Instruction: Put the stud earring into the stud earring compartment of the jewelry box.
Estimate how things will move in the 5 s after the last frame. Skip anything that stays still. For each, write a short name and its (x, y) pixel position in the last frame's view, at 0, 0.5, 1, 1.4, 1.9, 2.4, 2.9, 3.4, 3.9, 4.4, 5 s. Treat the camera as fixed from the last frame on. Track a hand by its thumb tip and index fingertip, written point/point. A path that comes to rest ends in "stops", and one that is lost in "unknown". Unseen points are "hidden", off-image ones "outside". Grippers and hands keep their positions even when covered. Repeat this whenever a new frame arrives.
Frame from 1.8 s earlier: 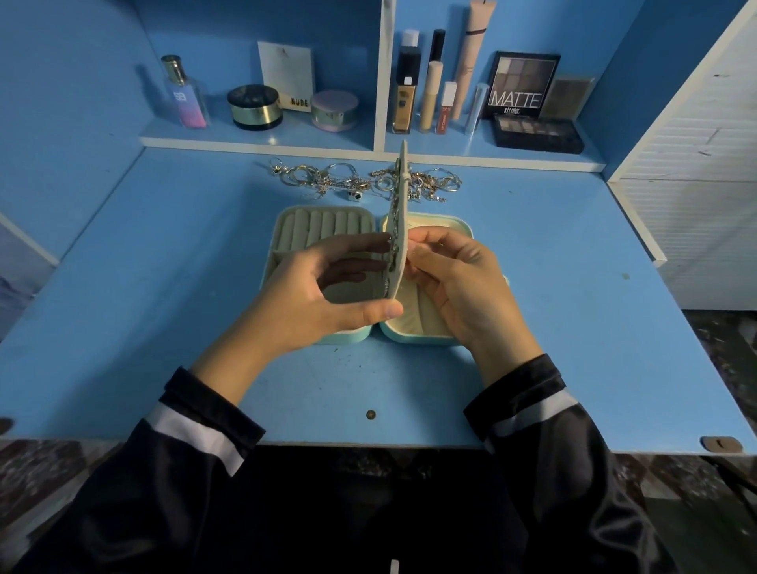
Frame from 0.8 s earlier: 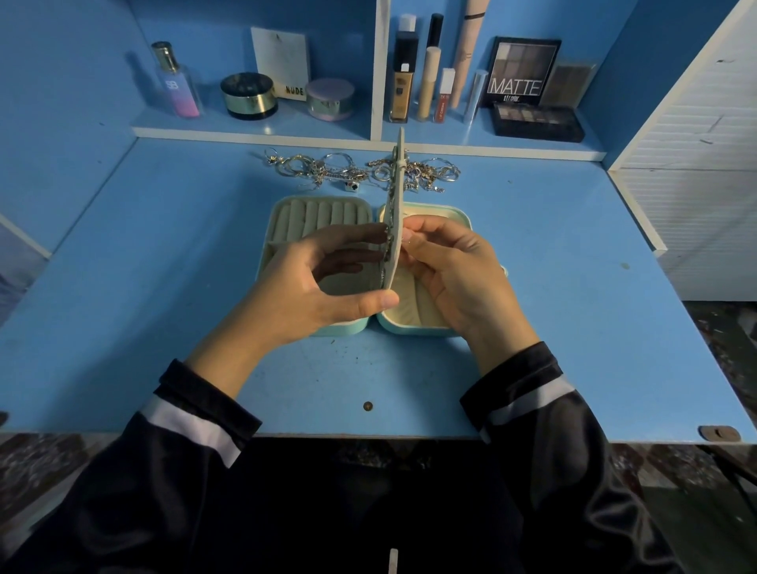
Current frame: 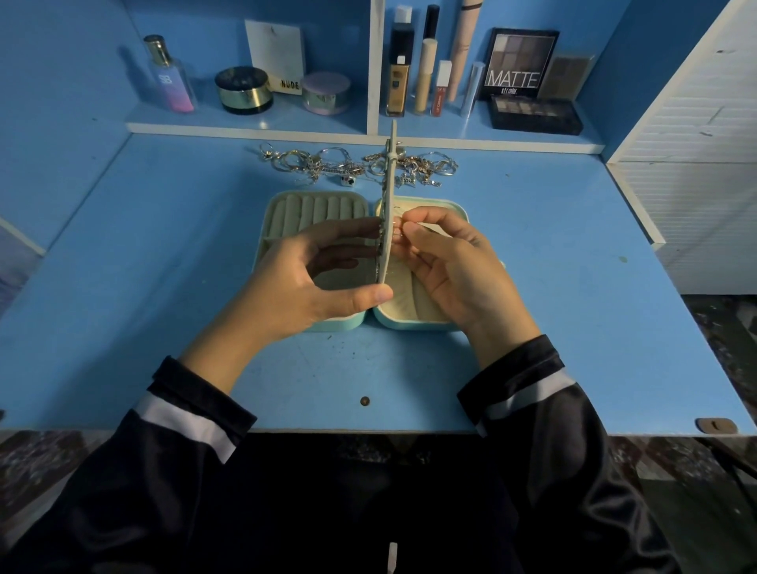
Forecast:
left hand: (387, 295)/(384, 226) (385, 293)/(382, 227) (386, 295)/(383, 227) (387, 296)/(385, 225) (390, 295)/(385, 224) (389, 294)/(387, 225) (388, 297)/(385, 226) (388, 294)/(386, 224) (388, 298)/(384, 227) (399, 294)/(388, 226) (405, 275)/(407, 218)
right hand: (403, 230)/(405, 219) (414, 227)/(417, 209) (409, 230)/(412, 218) (402, 231)/(400, 223) (400, 232)/(394, 225) (399, 230)/(394, 226) (396, 227)/(394, 225) (394, 226)/(393, 227) (394, 228)/(392, 227) (435, 217)/(433, 187) (468, 273)/(468, 218)

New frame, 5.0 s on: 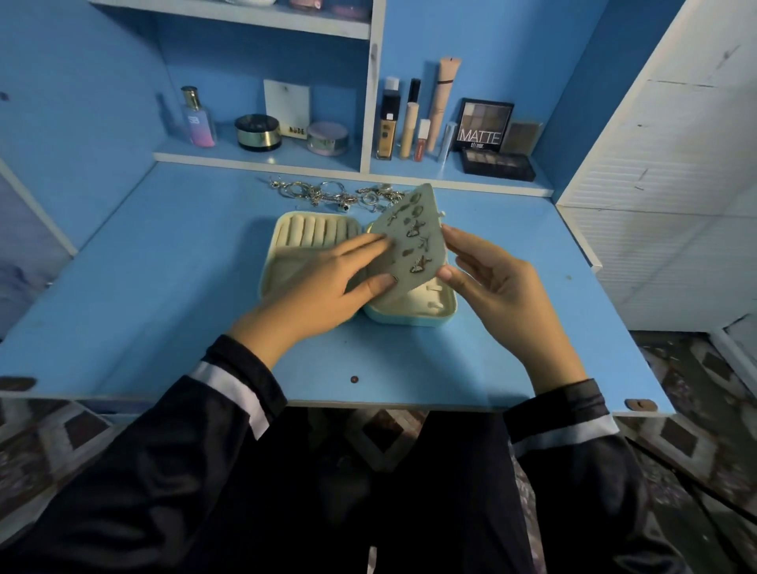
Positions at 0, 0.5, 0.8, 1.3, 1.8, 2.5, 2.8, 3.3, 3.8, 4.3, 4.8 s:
small stud earring: hidden hidden hidden hidden hidden hidden (415, 189) (416, 190) (412, 193) (417, 198) (409, 204)
left hand: (391, 275)/(393, 232) (400, 286)/(402, 245) (397, 242)/(403, 222) (393, 200)/(402, 187) (399, 199)/(408, 187) (401, 203)/(408, 195) (407, 187)/(414, 180) (411, 187)/(414, 184) (408, 192)/(417, 187) (414, 197)/(423, 191) (405, 203)/(412, 199)
right hand: (440, 270)/(440, 231) (449, 312)/(452, 283) (461, 277)/(455, 267) (446, 214)/(445, 205) (441, 212)/(437, 206) (422, 206)/(419, 204) (423, 191)/(422, 194) (424, 188)/(419, 193) (483, 206)/(481, 201) (483, 210)/(479, 203) (481, 210)/(477, 212)

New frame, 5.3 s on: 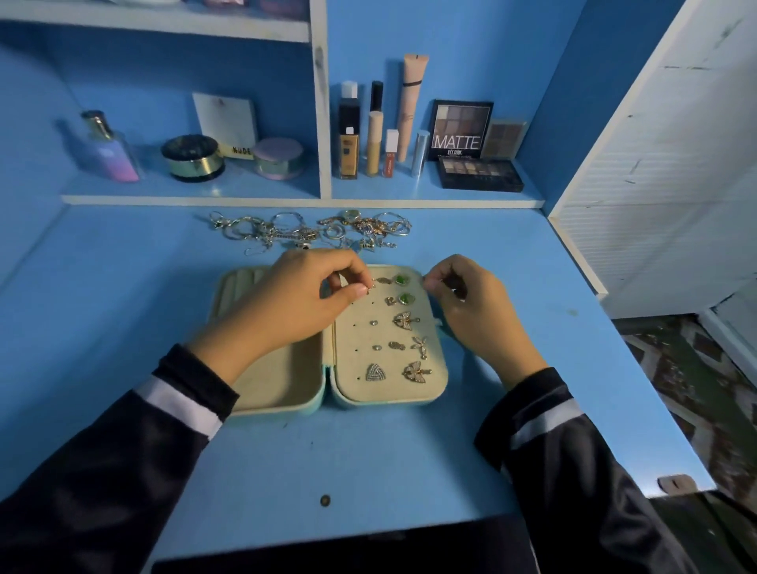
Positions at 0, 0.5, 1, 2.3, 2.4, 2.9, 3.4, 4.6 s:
left hand: (362, 289)/(371, 286) (363, 298)/(372, 295) (363, 293)/(376, 295) (363, 282)/(370, 229) (363, 280)/(368, 225) (340, 278)/(339, 228) (334, 277)/(330, 228) (335, 278)/(326, 229)
right hand: (433, 280)/(430, 286) (430, 287)/(428, 289) (430, 281)/(427, 283) (418, 251)/(416, 259) (414, 246)/(412, 251) (375, 255)/(376, 253) (369, 269)/(366, 263) (350, 285)/(351, 284)

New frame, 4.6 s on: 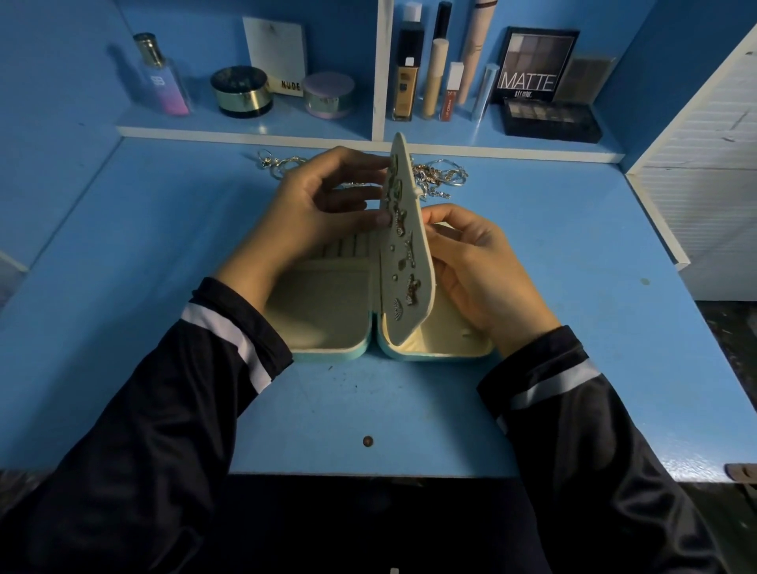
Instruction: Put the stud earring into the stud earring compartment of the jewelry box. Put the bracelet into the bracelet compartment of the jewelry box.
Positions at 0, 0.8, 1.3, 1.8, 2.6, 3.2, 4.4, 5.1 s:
mint green jewelry box: (375, 278) (375, 278) (374, 277) (375, 277) (374, 278) (374, 275) (376, 275) (385, 292)
left hand: (391, 220)/(385, 167) (385, 218)/(384, 166) (394, 221)/(386, 168) (383, 222)/(380, 174) (383, 219)/(380, 178) (385, 221)/(387, 172) (360, 249)/(366, 205) (332, 275)/(314, 234)
right hand: (406, 230)/(406, 229) (410, 231)/(406, 226) (407, 223)/(402, 221) (402, 224)/(398, 222) (401, 226)/(396, 220) (435, 242)/(431, 218) (484, 338)/(492, 294) (415, 336)/(472, 291)

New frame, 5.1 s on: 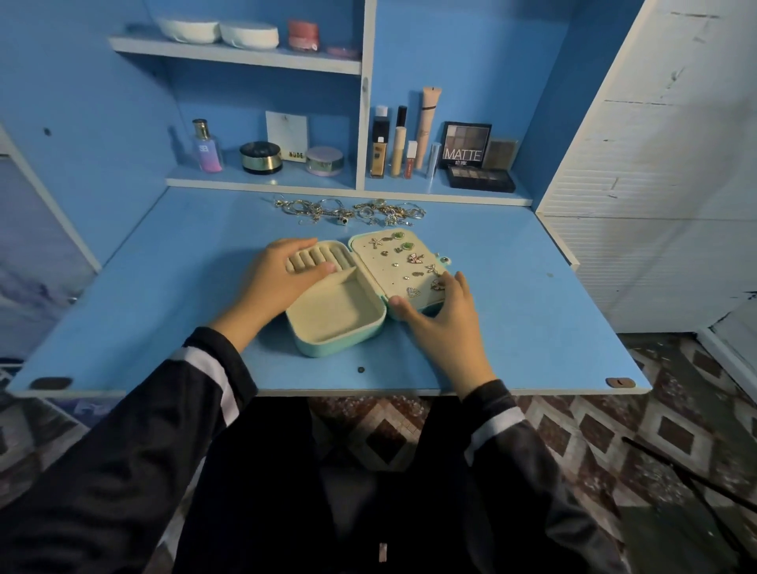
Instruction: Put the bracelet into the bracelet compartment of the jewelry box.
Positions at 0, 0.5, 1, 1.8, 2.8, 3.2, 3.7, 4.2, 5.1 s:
thin silver hoop bracelet: hidden hidden hidden hidden (332, 203) (338, 206) (343, 210) (344, 211) (364, 194)
left hand: (331, 265)/(318, 241) (342, 287)/(332, 238) (350, 281)/(335, 238) (337, 259)/(314, 228) (290, 203)/(297, 198) (290, 200)/(298, 197) (286, 199)/(294, 189) (284, 199)/(294, 194) (319, 204)/(326, 198)
right hand: (390, 298)/(428, 275) (417, 288)/(441, 252) (400, 299)/(415, 275) (404, 275)/(414, 243) (346, 197)/(338, 190) (353, 200)/(347, 204) (353, 201)/(342, 200) (346, 204)/(338, 202) (376, 188)/(367, 184)

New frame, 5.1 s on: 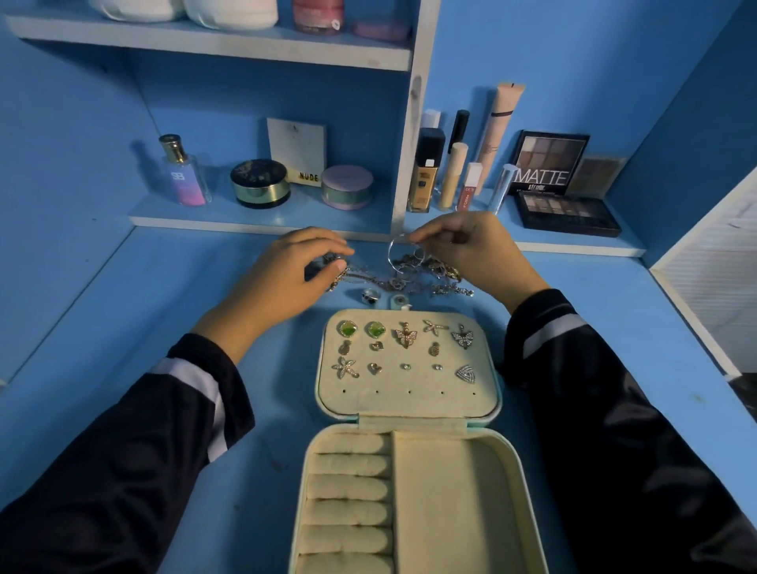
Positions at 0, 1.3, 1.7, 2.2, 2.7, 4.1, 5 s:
thin silver hoop bracelet: (407, 254) (515, 241) (522, 239) (530, 279) (532, 354) (478, 489) (475, 488)
thin silver hoop bracelet: hidden (479, 266) (480, 245) (430, 281) (435, 472) (427, 480) (427, 480)
left hand: (339, 262)/(349, 251) (475, 271)/(473, 271) (463, 239)/(465, 237) (442, 271)/(446, 263) (437, 425)/(448, 429) (404, 413)/(405, 365) (390, 390)/(402, 355)
right hand: (424, 243)/(411, 238) (533, 245)/(531, 235) (539, 246)/(540, 232) (552, 288)/(554, 275) (562, 361)/(561, 346) (501, 457)/(481, 455) (514, 430)/(503, 414)

